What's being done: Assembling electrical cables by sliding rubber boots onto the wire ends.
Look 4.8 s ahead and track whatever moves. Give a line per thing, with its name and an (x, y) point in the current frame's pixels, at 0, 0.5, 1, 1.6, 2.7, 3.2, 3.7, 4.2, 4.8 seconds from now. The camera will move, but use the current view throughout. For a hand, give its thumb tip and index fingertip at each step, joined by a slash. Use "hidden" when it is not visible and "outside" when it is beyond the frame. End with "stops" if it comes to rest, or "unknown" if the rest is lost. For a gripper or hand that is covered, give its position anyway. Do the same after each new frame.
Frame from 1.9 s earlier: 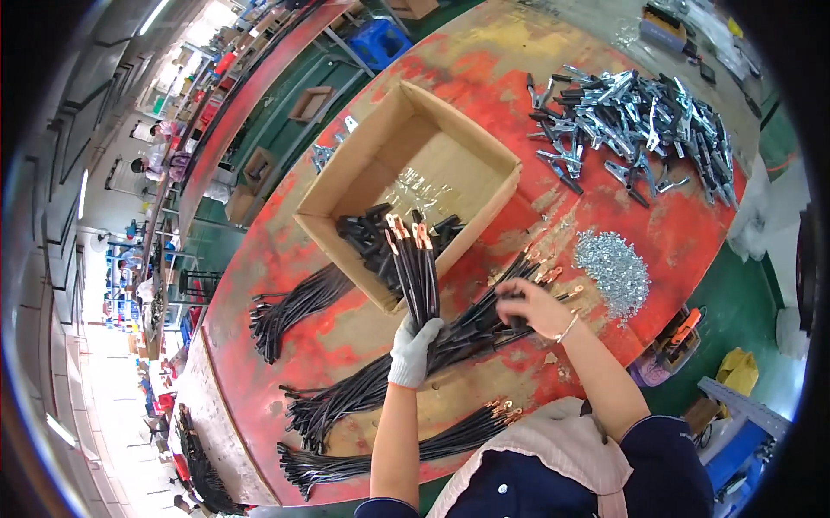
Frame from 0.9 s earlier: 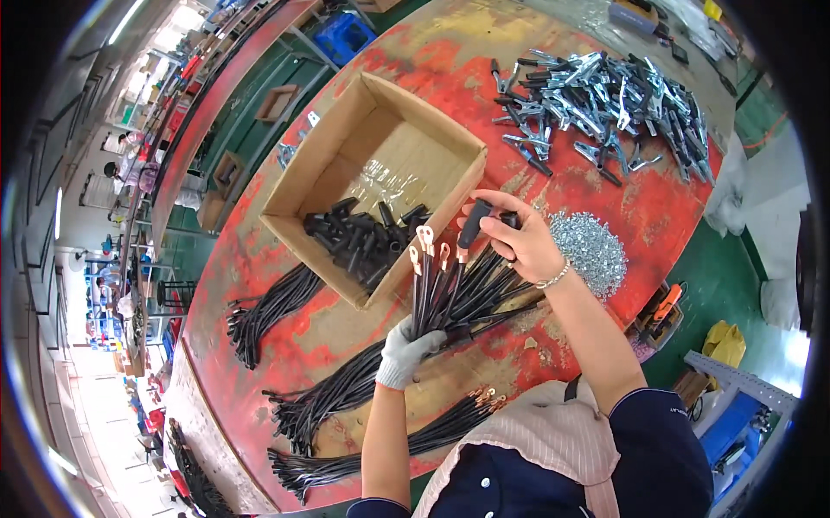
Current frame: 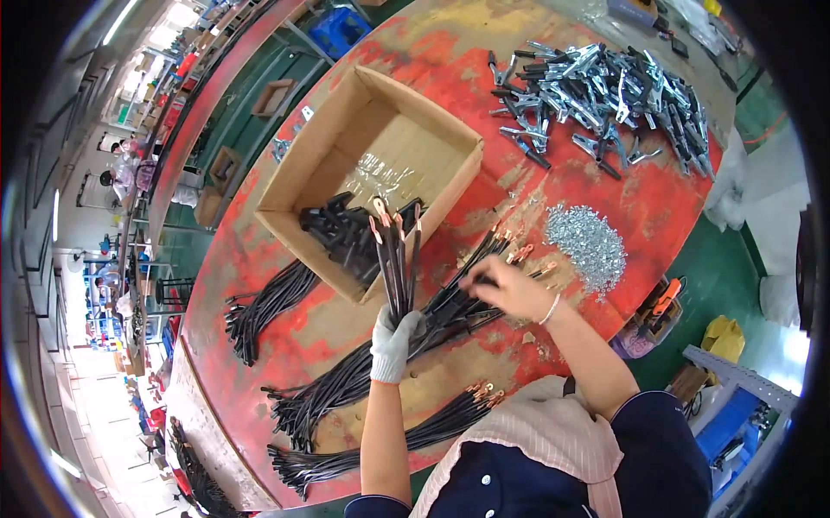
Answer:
bunch of black cables with copper lugs: (399, 306) (421, 317) (426, 320) (433, 314) (452, 308) stops
black rubber boot: (482, 282) (488, 217) (501, 213) (479, 254) hidden hidden hidden hidden hidden
handful of black rubber boots: hidden hidden hidden hidden (418, 205) (410, 173) (416, 188) (406, 203) (393, 233)
left hand: (416, 313)/(412, 310) (432, 333)/(428, 325) (437, 337)/(432, 328) (441, 328)/(435, 320) (465, 309)/(458, 291) stops
right hand: (474, 290)/(473, 277) (503, 209)/(491, 203) (506, 207)/(510, 193) (477, 270)/(479, 250) (428, 212)/(412, 208) (416, 185)/(406, 176) (419, 194)/(415, 183) (403, 221)/(412, 210) (404, 238)/(385, 236)

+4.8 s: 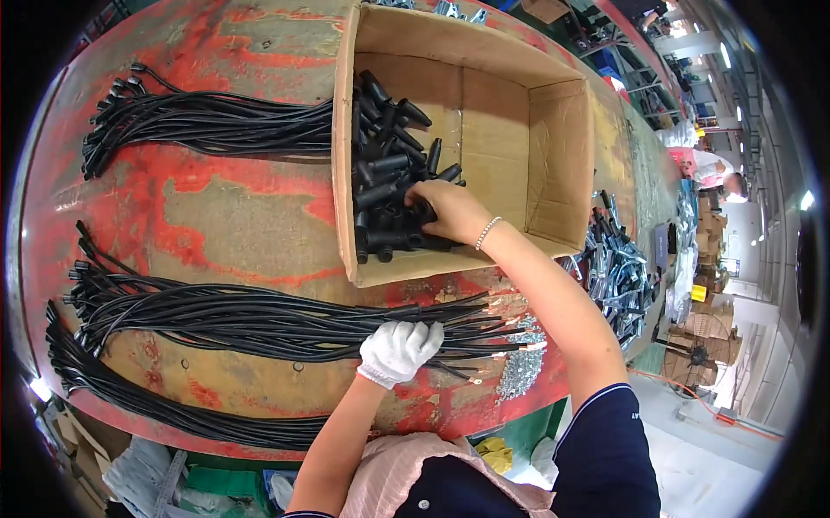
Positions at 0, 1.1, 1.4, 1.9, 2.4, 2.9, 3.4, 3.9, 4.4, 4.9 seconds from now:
bunch of black cables with copper lugs: (414, 334) (412, 334) (413, 336) (411, 332) (392, 355) (383, 347) (390, 351) (396, 332) (395, 351) (386, 354)
handful of black rubber boots: (423, 210) (467, 170) (423, 167) (607, 373) (559, 380) (542, 380) (525, 387) (463, 376) (568, 356) (569, 378)
black rubber boot: hidden hidden hidden (599, 355) (552, 364) hidden hidden hidden hidden hidden
black rubber boot: hidden hidden hidden hidden hidden hidden hidden hidden (570, 342) (556, 360)
left hand: (425, 344)/(438, 328) (422, 342)/(436, 325) (422, 342)/(436, 324) (409, 344)/(412, 327) (393, 372)/(399, 359) (390, 360)/(385, 347) (399, 367)/(394, 354) (401, 349)/(406, 327) (390, 375)/(398, 355) (394, 373)/(396, 354)
right hand: (426, 225)/(411, 203) (452, 188)/(447, 165) (411, 183)/(420, 166) (609, 362)/(616, 352) (566, 368)/(567, 363) (529, 379)/(532, 366) (510, 379)/(518, 368) (451, 395)/(456, 367) (583, 344)/(582, 328) (553, 362)/(572, 350)

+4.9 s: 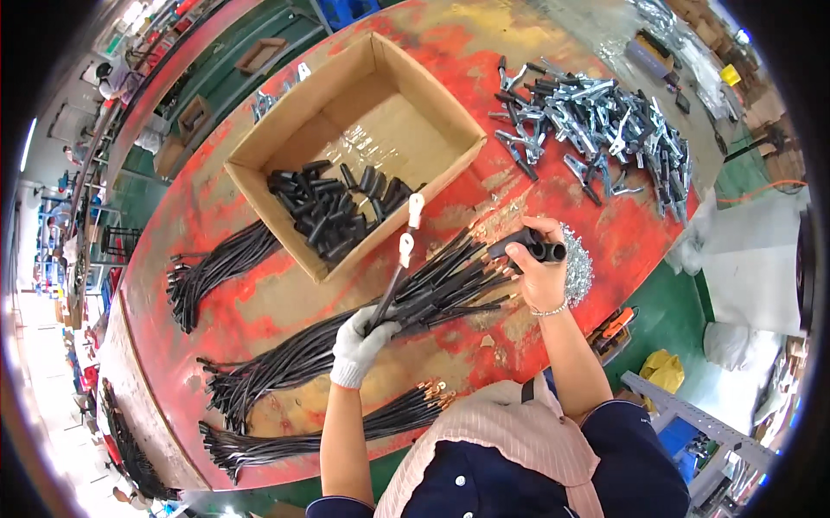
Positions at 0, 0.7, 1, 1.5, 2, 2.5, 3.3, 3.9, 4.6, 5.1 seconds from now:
bunch of black cables with copper lugs: (377, 317) (383, 315) (363, 302) (388, 321) (387, 319) (386, 322) (397, 321) (396, 321) (403, 324) (405, 323)
handful of black rubber boots: (543, 250) (445, 311) (467, 298) (522, 218) (529, 234) (518, 263) (534, 239) (554, 254) (559, 269) (551, 278)
black rubber boot: (510, 242) (417, 315) hidden hidden hidden hidden hidden hidden hidden hidden
black rubber boot: hidden hidden hidden (498, 200) (490, 233) (480, 268) hidden hidden hidden hidden
black rubber boot: hidden hidden hidden hidden hidden hidden (512, 231) (504, 249) (511, 268) (505, 283)
left hand: (391, 328)/(389, 314) (396, 321)/(394, 306) (372, 315)/(375, 300) (391, 337)/(392, 321) (392, 332)/(392, 315) (394, 331)/(392, 314) (397, 330)/(400, 316) stops
right hand: (506, 246)/(523, 223) (419, 324)/(424, 307) (456, 319)/(445, 294) (513, 197)/(503, 184) (492, 233)/(499, 206) (471, 277)/(495, 255) (529, 223)/(519, 213) (511, 250)/(525, 233) (514, 275)/(518, 241) (511, 288)/(520, 260)

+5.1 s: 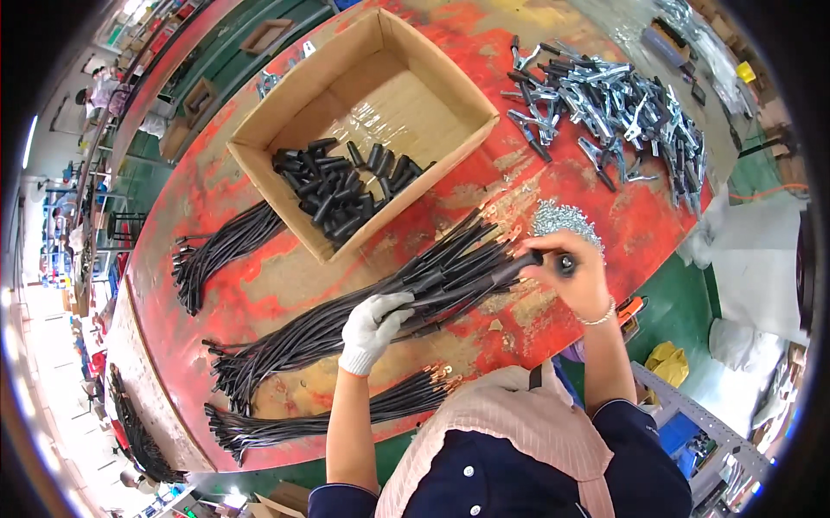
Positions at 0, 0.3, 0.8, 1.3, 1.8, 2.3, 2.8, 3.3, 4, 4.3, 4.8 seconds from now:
open cardboard box: (362, 133) (362, 133) (352, 137) (253, 229) (247, 252) stops
bunch of black cables with copper lugs: (412, 306) (412, 311) (370, 326) stops
handful of black rubber boots: (564, 265) (476, 303) (482, 320) (477, 313) (270, 292) (299, 257) (314, 244) (296, 240) (293, 253) (288, 262) (259, 244)
black rubber boot: (516, 268) (435, 305) (425, 329) stops
left hand: (403, 315)/(408, 301) (407, 319)/(413, 301) (302, 220)/(295, 223) (224, 320)/(220, 317) (230, 346)/(215, 340) (349, 426)/(343, 412) stops
right hand: (522, 274)/(532, 246) (440, 314)/(455, 296) (463, 330)/(465, 318) (466, 325)/(457, 304) (265, 303)/(263, 295) (298, 256)/(301, 248) (308, 257)/(324, 238) (296, 254)/(305, 244) (292, 270)/(305, 254) (291, 274)/(290, 260) (262, 257)/(261, 247)

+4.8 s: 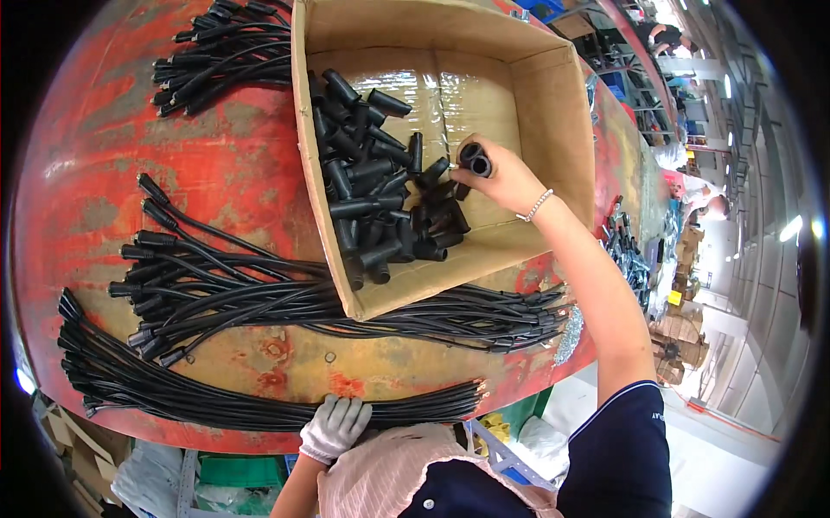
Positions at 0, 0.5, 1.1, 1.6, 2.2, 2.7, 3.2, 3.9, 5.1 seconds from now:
bundle of black cables with copper lugs: (341, 416) (341, 416) (341, 416) (361, 386) (348, 359) (365, 390) (355, 408) stops
handful of black rubber boots: (473, 163) (446, 193) (582, 215) (529, 441) (497, 448) (504, 423) (514, 427) (525, 425) (518, 419)
black rubber boot: hidden hidden hidden hidden (494, 442) (511, 409) (524, 413) (536, 413) (528, 408)
left hand: (357, 422)/(363, 409) (358, 423)/(364, 407) (373, 428)/(366, 403) (393, 412)/(404, 385) (388, 400)/(385, 368) (409, 431)/(412, 418) (402, 449)/(412, 424) stops
right hand: (457, 177)/(462, 162) (448, 196)/(441, 182) (553, 218)/(561, 186) (534, 439)/(530, 425) (494, 451)/(497, 432) (515, 418)/(509, 403) (529, 422)/(521, 403) (538, 424)/(533, 401) (529, 421)/(525, 395)

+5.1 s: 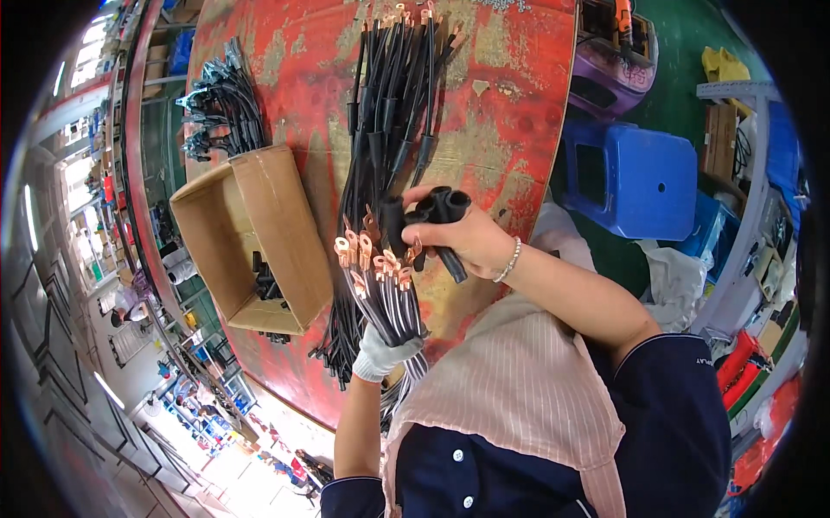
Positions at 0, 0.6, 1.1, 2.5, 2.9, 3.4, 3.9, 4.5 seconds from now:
bundle of black cables with copper lugs: (398, 335) (402, 332) (408, 329) (412, 328) (412, 325) (414, 324) (398, 313) (393, 313)
handful of black rubber boots: (441, 218) (503, 231) (496, 213) (494, 217) (505, 224) (496, 229) (477, 251) (470, 238)
black rubber boot: (393, 224) (463, 221) (446, 224) (455, 247) (459, 251) (460, 252) (454, 259) (443, 223)
left hand: (416, 345)/(413, 318) (425, 336)/(420, 319) (428, 334)/(424, 313) (432, 332)/(425, 313) (434, 327)/(425, 311) (436, 327)/(424, 307) (421, 311)/(411, 297) (417, 311)/(407, 299)
right hand: (404, 236)/(400, 202) (469, 240)/(476, 194) (472, 238)/(458, 197) (463, 248)/(457, 222) (472, 255)/(466, 227) (468, 257)/(460, 231) (448, 275)/(453, 261) (457, 254)/(450, 219)

